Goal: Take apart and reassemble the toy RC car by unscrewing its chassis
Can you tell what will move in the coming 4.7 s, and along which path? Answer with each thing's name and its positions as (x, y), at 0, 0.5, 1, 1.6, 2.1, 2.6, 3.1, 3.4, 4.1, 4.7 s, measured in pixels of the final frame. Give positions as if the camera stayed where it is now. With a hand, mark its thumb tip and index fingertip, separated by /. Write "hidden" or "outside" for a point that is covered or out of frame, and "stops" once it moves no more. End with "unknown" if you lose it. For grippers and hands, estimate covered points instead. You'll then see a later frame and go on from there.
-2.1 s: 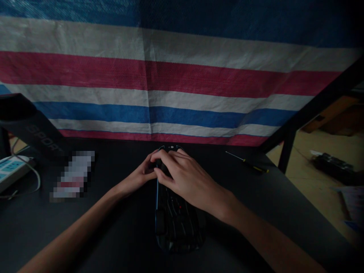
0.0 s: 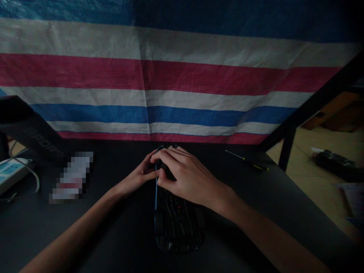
right hand: (158, 170)/(153, 168) (154, 172)/(148, 168) (151, 174)/(149, 173) (154, 169)/(152, 168) (157, 168)/(155, 167) (156, 170)/(153, 169) (157, 174)/(153, 172) (157, 173)/(153, 169) stops

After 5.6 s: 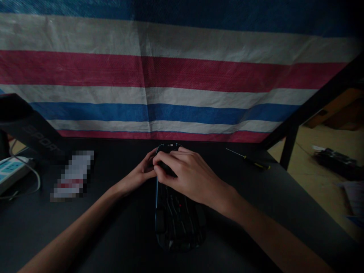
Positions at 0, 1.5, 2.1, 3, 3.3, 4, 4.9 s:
small black screwdriver: hidden (152, 167) (150, 173) (153, 176) (154, 175) (156, 172) (202, 176)
right hand: (158, 170)/(154, 166) (156, 171)/(153, 164) (159, 179)/(154, 174) (155, 172)/(155, 167) (151, 174)/(151, 167) (166, 167)/(155, 166) (199, 168)/(196, 162)

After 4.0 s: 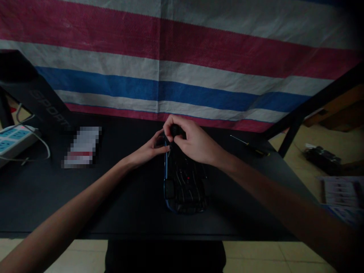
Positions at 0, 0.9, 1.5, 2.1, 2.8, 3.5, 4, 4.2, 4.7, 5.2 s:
black toy car chassis with wheels: (184, 168) (184, 168) (184, 168) (184, 168) (187, 169) (186, 167) (185, 173) (184, 174) (219, 161) (220, 161)
small black screwdriver: (171, 142) (208, 154) (203, 166) (205, 164) hidden hidden hidden hidden hidden hidden
right hand: (179, 140)/(169, 138) (205, 148)/(202, 143) (200, 154)/(194, 152) (206, 140)/(204, 148) (162, 137)/(173, 125) (162, 133)/(174, 120) (161, 143)/(171, 122) (167, 159)/(171, 131) (214, 142)/(204, 135) (229, 147)/(225, 144)

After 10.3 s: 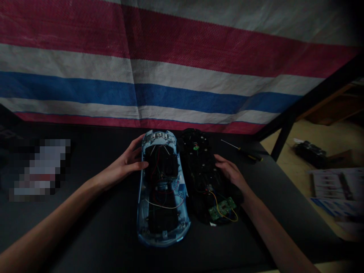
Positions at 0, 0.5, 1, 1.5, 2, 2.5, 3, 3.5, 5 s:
right hand: (214, 163)/(209, 156) (214, 163)/(208, 156) (213, 163)/(208, 157) (214, 163)/(209, 156) (213, 164)/(207, 157) (213, 164)/(207, 158) (213, 164)/(207, 157) (213, 164)/(207, 157) (226, 170)/(221, 158)

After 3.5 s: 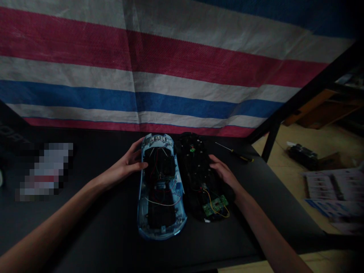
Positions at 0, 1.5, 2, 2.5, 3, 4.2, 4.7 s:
black toy car chassis with wheels: (200, 177) (206, 176) (219, 183) (235, 193) (193, 170) (159, 191) (161, 186)
right hand: (208, 165)/(202, 159) (219, 169)/(215, 159) unknown

